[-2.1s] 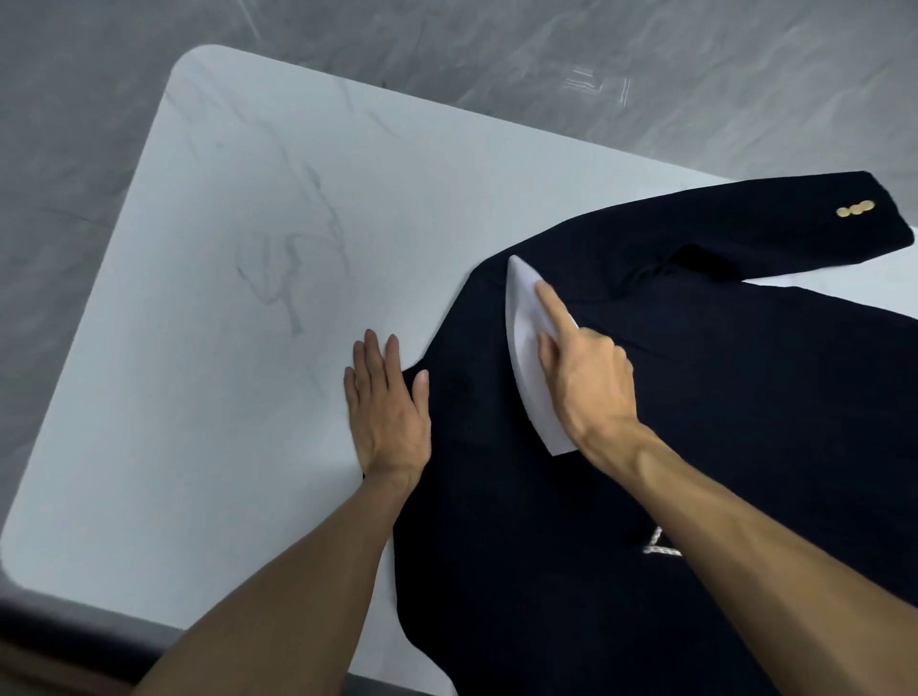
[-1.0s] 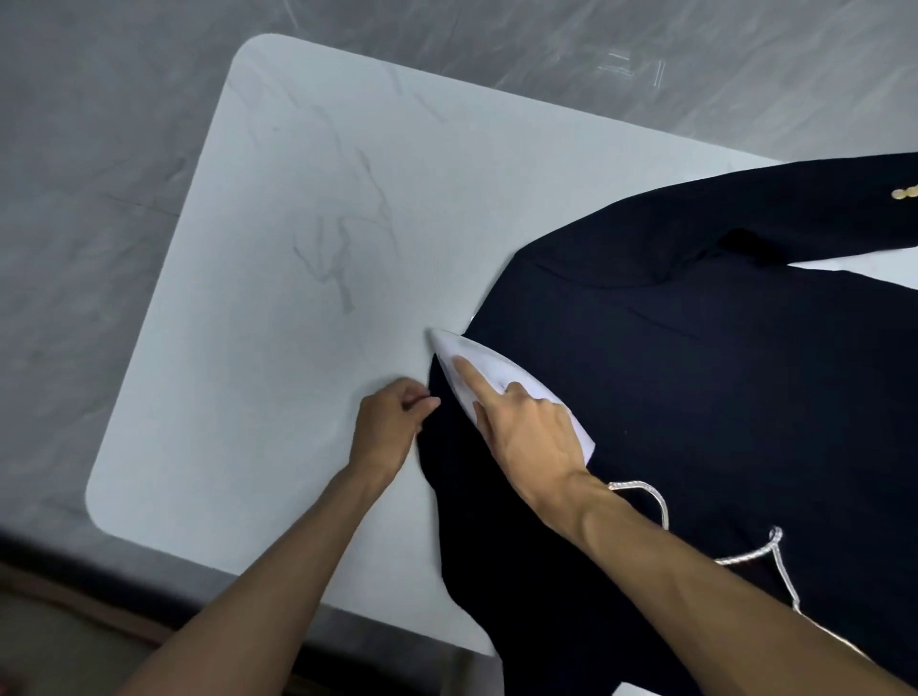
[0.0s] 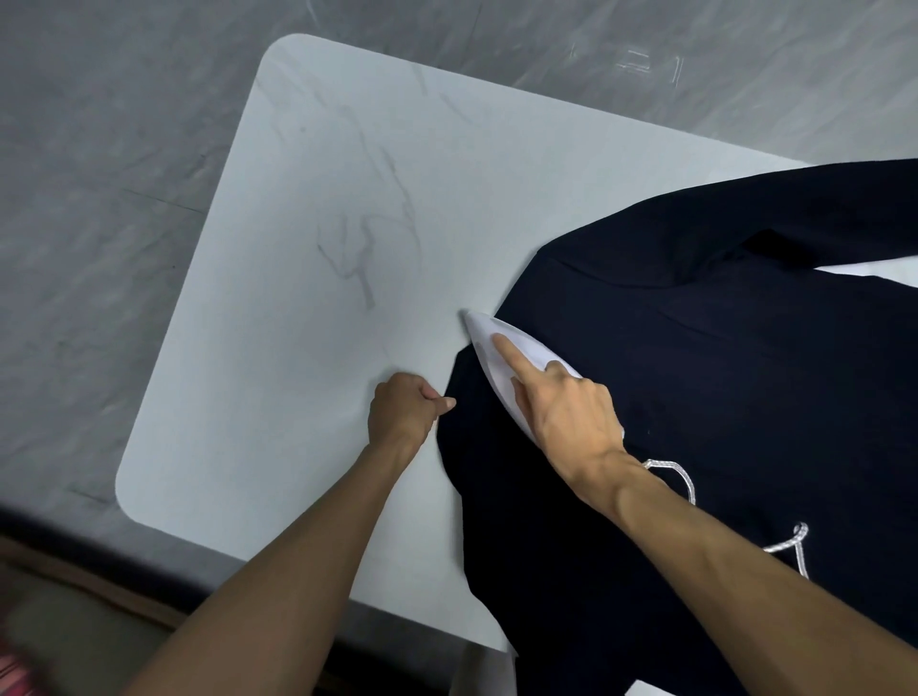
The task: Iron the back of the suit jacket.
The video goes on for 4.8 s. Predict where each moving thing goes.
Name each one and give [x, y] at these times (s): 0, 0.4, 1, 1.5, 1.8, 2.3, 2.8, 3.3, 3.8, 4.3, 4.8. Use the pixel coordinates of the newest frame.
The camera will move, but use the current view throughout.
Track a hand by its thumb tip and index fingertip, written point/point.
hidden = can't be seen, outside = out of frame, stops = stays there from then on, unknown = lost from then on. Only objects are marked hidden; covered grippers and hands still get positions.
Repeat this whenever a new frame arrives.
white electric iron: [534, 385] [529, 377] [541, 380] [557, 354] [577, 346] [568, 355] [638, 362] [682, 364] [645, 373] [680, 391] [712, 382]
left hand: [452, 399]/[437, 411] [450, 400]/[438, 389] [444, 398]/[454, 381] [477, 366]/[485, 333] [480, 364]/[483, 318] [478, 365]/[483, 318] [537, 333]/[537, 289] [557, 324]/[541, 279] [550, 324]/[540, 279] [557, 331]/[543, 283] [630, 317]/[619, 271]
right hand: [534, 382]/[507, 325] [523, 377]/[506, 319] [544, 374]/[525, 315] [559, 335]/[545, 281] [595, 326]/[593, 272] [572, 330]/[565, 276] [642, 340]/[652, 286] [699, 346]/[702, 289] [663, 362]/[657, 301] [687, 369]/[678, 316] [724, 374]/[719, 311]

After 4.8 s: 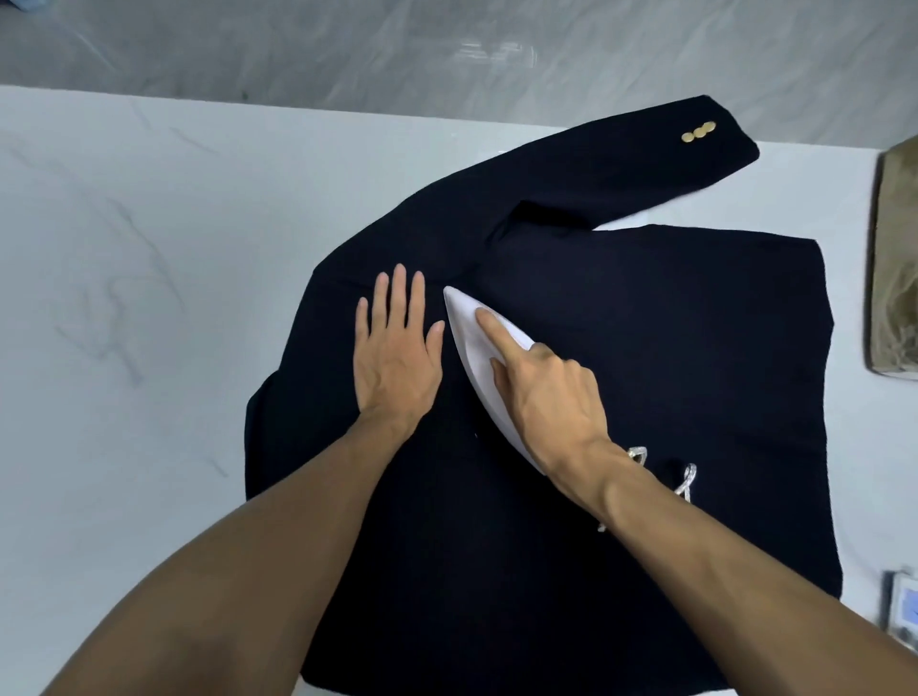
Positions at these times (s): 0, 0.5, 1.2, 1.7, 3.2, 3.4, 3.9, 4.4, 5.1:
white electric iron: [503, 376] [514, 362] [525, 327] [564, 321] [590, 322] [600, 324] [589, 329] [683, 322] [692, 321]
left hand: [426, 323]/[402, 278] [424, 322]/[402, 276] [428, 322]/[408, 275] [431, 327]/[420, 282] [473, 289]/[450, 240] [480, 296]/[480, 249] [516, 294]/[509, 253] [543, 304]/[516, 252] [552, 320]/[540, 274]
right hand: [515, 363]/[489, 301] [514, 352]/[495, 296] [534, 300]/[524, 239] [567, 289]/[572, 231] [590, 297]/[584, 232] [626, 295]/[615, 232] [601, 306]/[593, 244] [693, 291]/[697, 238] [700, 290]/[700, 238]

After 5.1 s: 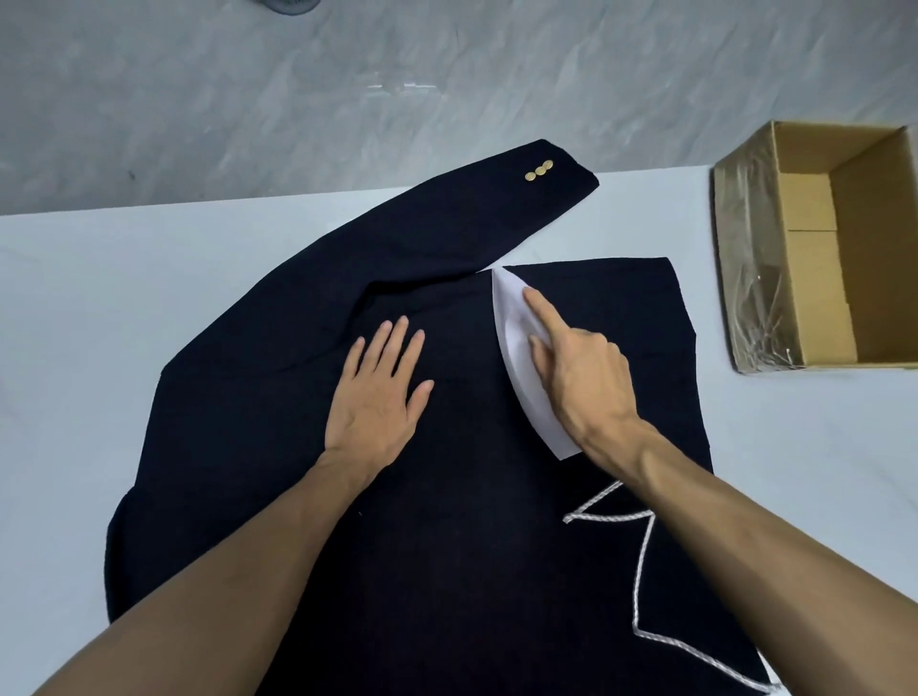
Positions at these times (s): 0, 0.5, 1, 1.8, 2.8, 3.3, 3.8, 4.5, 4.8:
white electric iron: [539, 363] [574, 347] [558, 359] [617, 340] [622, 332] [652, 335] [681, 324] [628, 350] [682, 350]
left hand: [420, 377]/[405, 330] [471, 334]/[438, 292] [476, 334]/[449, 291] [494, 326]/[477, 286] [531, 320]/[517, 280] [537, 322]/[517, 281] [536, 323]/[509, 281] [519, 321]/[503, 281] [530, 325]/[501, 281]
right hand: [540, 332]/[532, 281] [599, 313]/[583, 259] [559, 331]/[545, 276] [623, 325]/[624, 264] [627, 307]/[621, 253] [660, 310]/[655, 257] [687, 298]/[691, 249] [626, 327]/[628, 273] [690, 321]/[699, 272]

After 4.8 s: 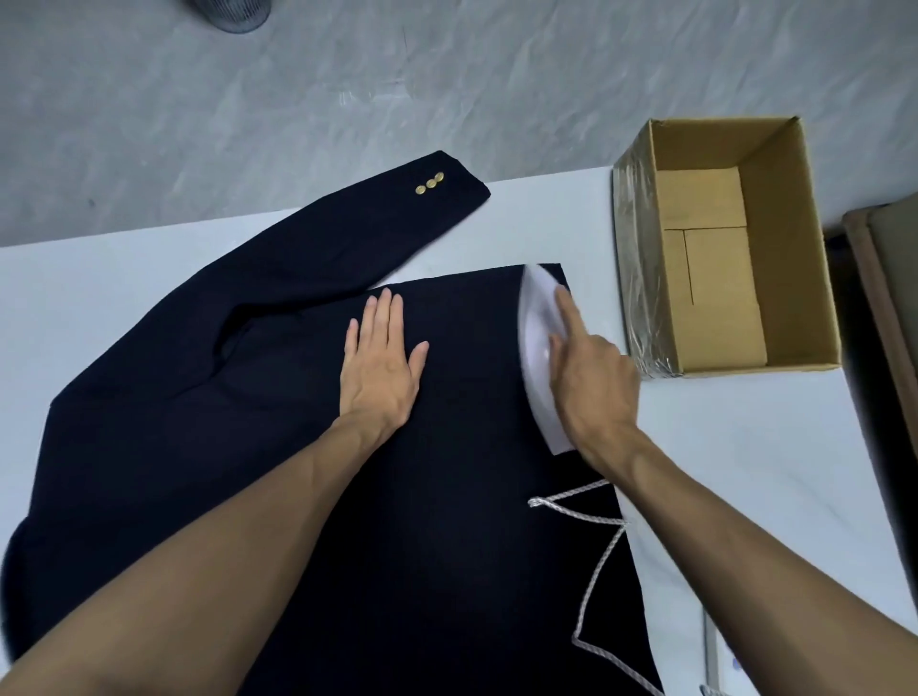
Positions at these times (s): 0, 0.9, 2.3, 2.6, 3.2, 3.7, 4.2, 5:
white electric iron: [555, 362] [489, 412] [25, 607] [40, 607] [56, 607] [37, 596] [165, 576] [147, 620]
left hand: [417, 340]/[388, 297] [315, 429]/[262, 386] outside [19, 617]/[9, 569] [1, 594]/outside [53, 664]/[23, 570] [77, 656]/[17, 568] [25, 592]/[12, 525]
right hand: [560, 332]/[568, 282] [499, 389]/[506, 338] [17, 613]/outside [47, 610]/outside [70, 588]/[28, 522] [28, 588]/[6, 523] [170, 560]/[159, 491] [133, 614]/[107, 558]

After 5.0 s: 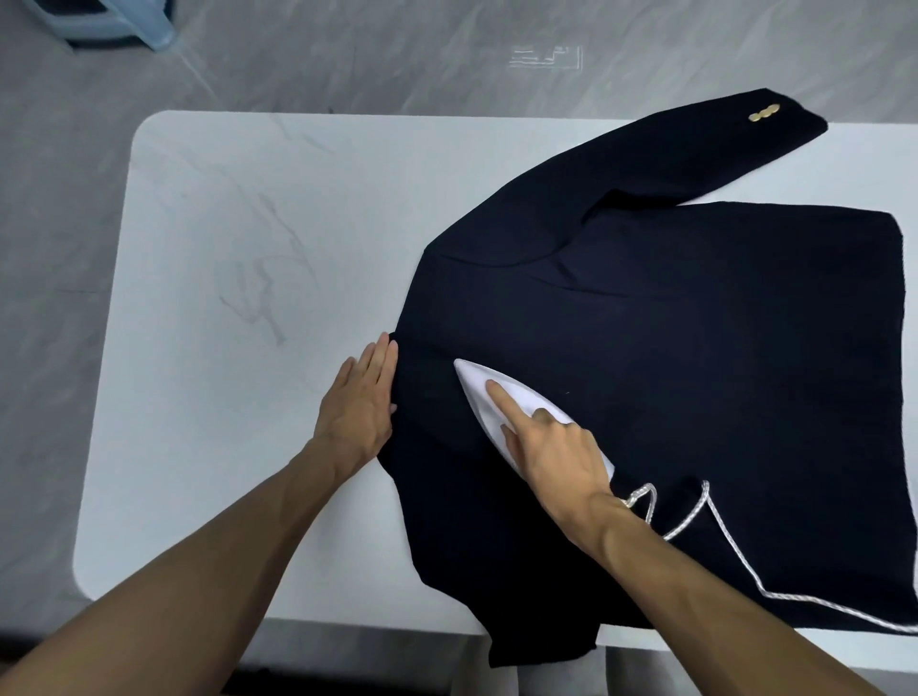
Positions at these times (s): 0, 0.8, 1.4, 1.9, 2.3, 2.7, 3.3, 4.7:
white electric iron: [526, 426] [597, 404] [599, 410] [662, 413] [649, 410] [723, 427] [756, 411] [797, 409]
left hand: [388, 394]/[388, 339] [487, 427]/[449, 334] [505, 442]/[490, 346] [506, 441]/[490, 345] [575, 365]/[553, 321] [574, 367]/[547, 325] [571, 367]/[547, 327] [664, 377]/[637, 336]
right hand: [512, 420]/[497, 372] [604, 387]/[621, 336] [599, 393]/[609, 341] [651, 395]/[665, 344] [647, 392]/[653, 340] [732, 408]/[732, 356] [770, 391]/[771, 340] [806, 389]/[809, 337]

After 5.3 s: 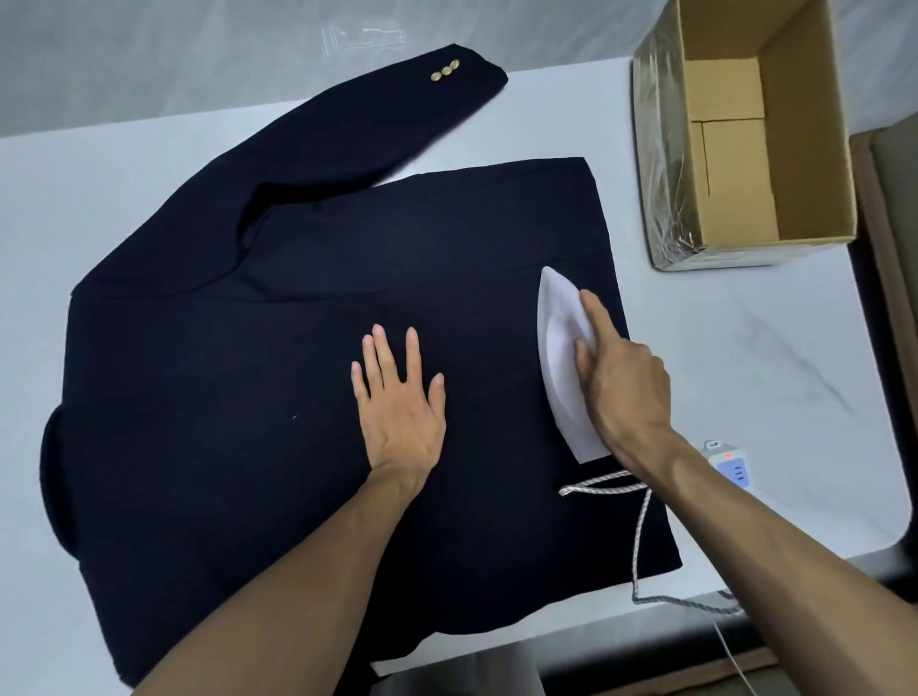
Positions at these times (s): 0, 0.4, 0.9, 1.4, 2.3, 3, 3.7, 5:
white electric iron: [578, 366] [513, 377] [613, 339] [549, 380] [600, 337] [399, 384] [428, 388] [584, 332]
left hand: [432, 373]/[397, 332] [432, 373]/[395, 333] [433, 374]/[395, 334] [444, 354]/[412, 312] [446, 353]/[412, 309] [293, 384]/[248, 352] [296, 389]/[245, 358] [483, 353]/[454, 302]
right hand: [585, 338]/[589, 288] [521, 349]/[516, 297] [630, 307]/[638, 264] [554, 353]/[553, 297] [613, 305]/[616, 259] [373, 371]/[370, 317] [417, 363]/[398, 318] [597, 299]/[600, 258]

